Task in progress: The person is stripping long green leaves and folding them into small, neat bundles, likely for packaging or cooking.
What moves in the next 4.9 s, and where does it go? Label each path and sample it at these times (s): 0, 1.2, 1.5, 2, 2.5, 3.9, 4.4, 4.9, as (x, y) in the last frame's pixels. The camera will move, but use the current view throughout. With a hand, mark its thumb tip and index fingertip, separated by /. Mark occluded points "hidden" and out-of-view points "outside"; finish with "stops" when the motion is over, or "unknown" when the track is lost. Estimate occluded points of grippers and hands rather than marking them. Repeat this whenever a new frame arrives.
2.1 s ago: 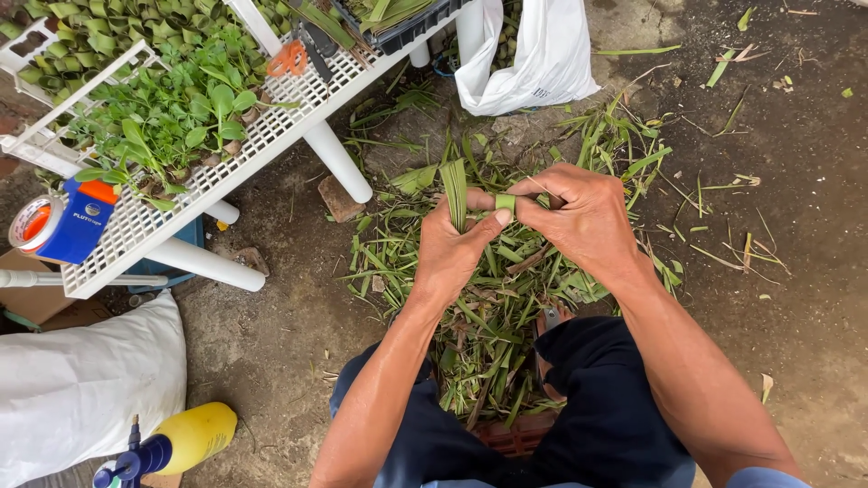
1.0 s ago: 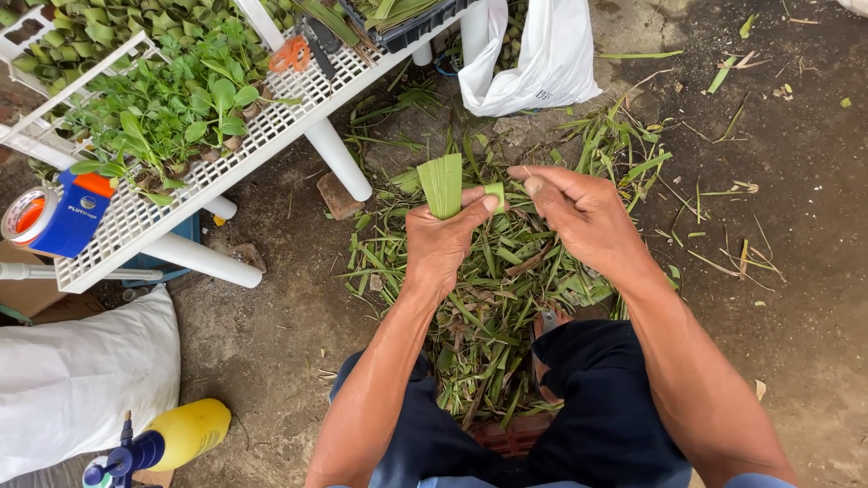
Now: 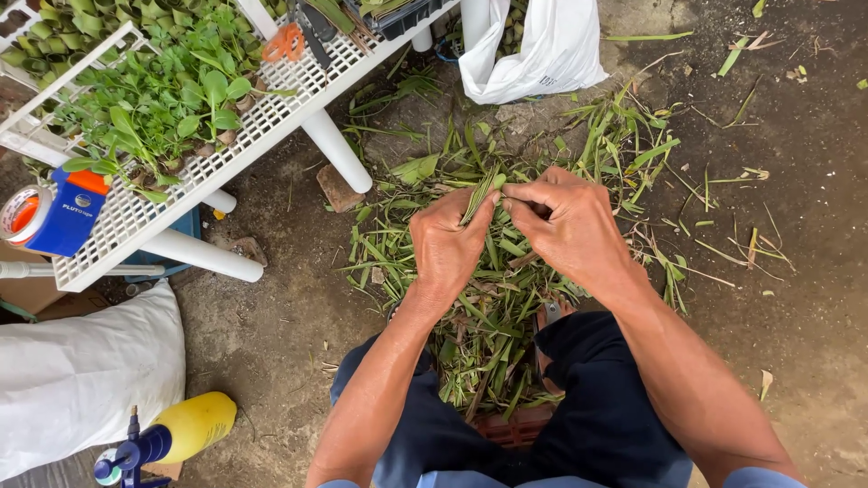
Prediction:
bunch of green leaf strips: (476, 201) (447, 185) (444, 191) (448, 190) (462, 206) (435, 186) (455, 198) (479, 208)
left hand: (490, 199)/(491, 190) (495, 197)/(490, 182) (491, 205)/(489, 193) (496, 201)/(496, 184) (493, 201)/(500, 195) (494, 189)/(486, 170) (492, 195)/(492, 178) (491, 199)/(500, 185)

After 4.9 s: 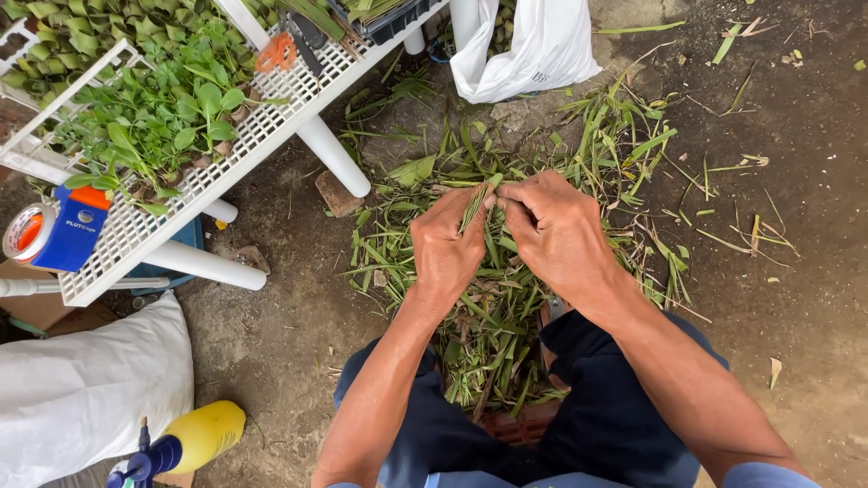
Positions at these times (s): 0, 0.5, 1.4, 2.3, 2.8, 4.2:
bunch of green leaf strips: (473, 207) (460, 196) (437, 182) (479, 207) (473, 189) (405, 163)
green leaf strip: (495, 180) (494, 182) (498, 205) (497, 181) (469, 163) hidden
left hand: (484, 198)/(493, 183) (486, 195)/(491, 186) (490, 214)/(495, 200) (483, 198)/(495, 184) (458, 184)/(468, 179) (417, 166)/(424, 148)
right hand: (514, 205)/(498, 193) (512, 203)/(505, 188) (518, 203)/(500, 199) (511, 197)/(499, 188) (499, 199)/(485, 168) (763, 325)/(673, 304)

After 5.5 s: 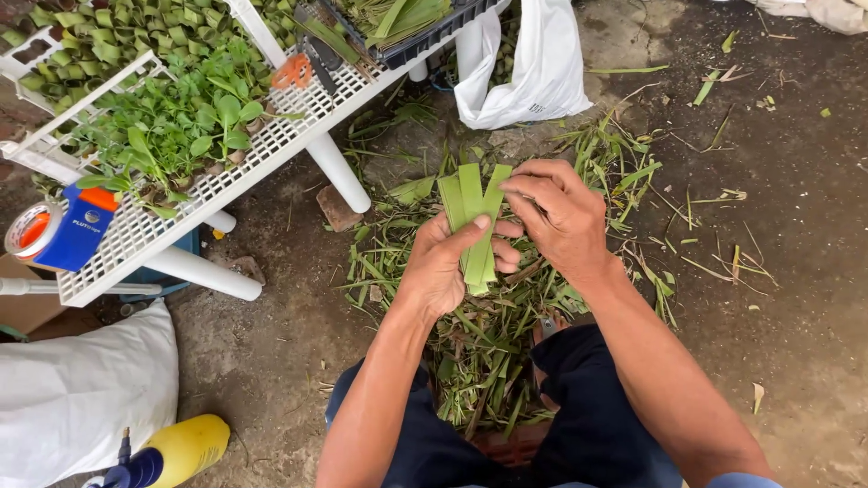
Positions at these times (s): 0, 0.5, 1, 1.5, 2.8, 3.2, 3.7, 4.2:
bunch of green leaf strips: (469, 224) (456, 207) (436, 205) (438, 199) (417, 196) (454, 218) (452, 220) (425, 198)
green leaf strip: (494, 201) (510, 212) (489, 213) (492, 215) (469, 192) (477, 191) (476, 198) (483, 215)
thin wooden stick: (526, 198) hidden hidden hidden hidden (500, 212) hidden hidden
left hand: (493, 221)/(502, 207) (502, 232)/(502, 226) (473, 211)/(481, 196) (499, 216)/(482, 203) (476, 198)/(462, 185) (471, 207)/(476, 192) (472, 214)/(478, 205) (477, 227)/(475, 215)
right hand: (508, 190)/(503, 182) (531, 173)/(527, 162) (497, 217)/(498, 197) (500, 211)/(496, 201) (493, 216)/(486, 191) (498, 216)/(487, 196) (496, 214)/(481, 200) (502, 216)/(488, 209)

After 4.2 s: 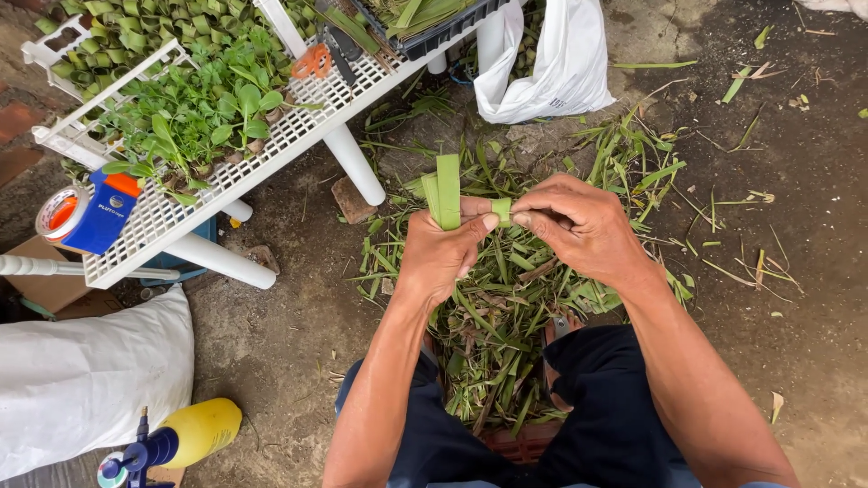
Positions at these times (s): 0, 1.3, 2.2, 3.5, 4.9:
bunch of green leaf strips: (443, 192) (514, 228) (268, 129) (464, 224) (449, 220)
green leaf strip: (502, 211) (508, 200) (315, 109) hidden hidden
green leaf strip: hidden hidden hidden (518, 223) (500, 229)
left hand: (495, 223)/(493, 211) (500, 218)/(508, 210) (318, 122)/(311, 114) (516, 243)/(510, 234) (498, 232)/(485, 225)
right hand: (521, 212)/(507, 206) (516, 211)/(513, 206) (510, 172)/(502, 171) (543, 192)/(530, 178) (508, 224)/(503, 213)

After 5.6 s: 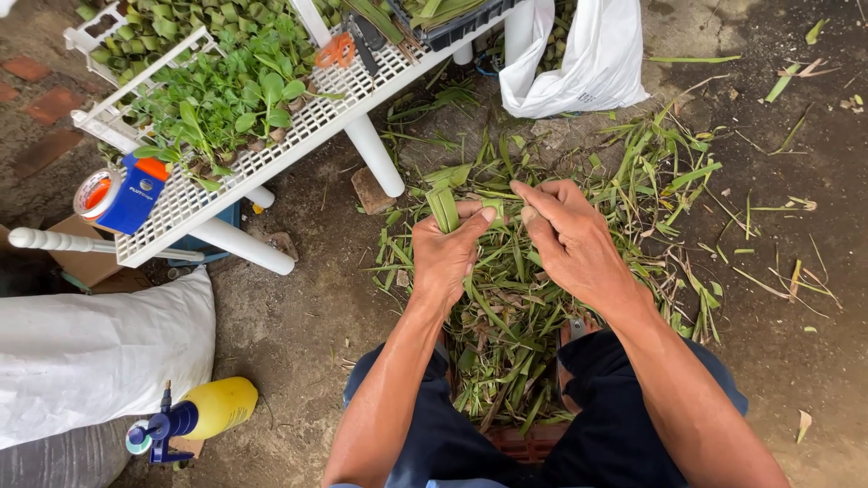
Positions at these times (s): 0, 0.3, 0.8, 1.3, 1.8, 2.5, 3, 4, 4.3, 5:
bunch of green leaf strips: (442, 209) (448, 213) (471, 225) (451, 214) (455, 219) (494, 240) (433, 202) (327, 146) (294, 129) (364, 196)
green leaf strip: (492, 211) (494, 207) (501, 203) (495, 193) (507, 223) (502, 210) (482, 188) hidden hidden hidden
thin wooden stick: hidden hidden hidden hidden hidden hidden hidden (558, 196) (569, 228) (583, 252)
left hand: (492, 216)/(485, 209) (493, 213)/(487, 200) (493, 214)/(500, 199) (484, 209)/(488, 195) (497, 236)/(496, 227) (492, 226)/(507, 220) (480, 202)/(481, 191) (266, 32)/(265, 44) (336, 120)/(340, 114) (398, 198)/(399, 191)
right hand: (533, 215)/(512, 193) (523, 231)/(507, 211) (519, 234)/(505, 214) (518, 219)/(503, 203) (529, 224)/(513, 218) (515, 223)/(512, 218) (506, 201)/(497, 198) (562, 146)/(562, 152) (577, 152)/(582, 154) (590, 170)/(593, 177)

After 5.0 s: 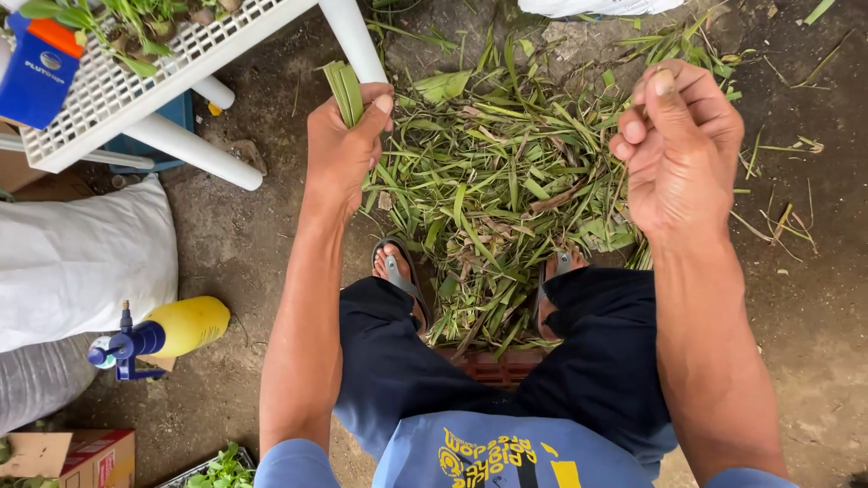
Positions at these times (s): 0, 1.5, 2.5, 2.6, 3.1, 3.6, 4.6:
bunch of green leaf strips: (345, 95) (466, 118) (490, 125) (472, 116) (481, 137) (480, 124) (443, 122)
green leaf strip: hidden hidden (565, 133) (557, 140) (540, 150) (530, 144) (505, 142)
thin wooden stick: (618, 187) (570, 196) hidden hidden hidden hidden hidden
left hand: (389, 102)/(390, 92) (484, 125)/(507, 100) (537, 143)/(547, 158) (525, 136)/(534, 127) (519, 144)/(543, 119) (528, 152)/(520, 149) (498, 145)/(498, 151)
right hand: (650, 79)/(651, 89) (560, 112)/(552, 99) (582, 122)/(576, 95) (565, 135)/(565, 118) (546, 145)/(549, 126) (551, 138)/(543, 131) (521, 137)/(520, 128)

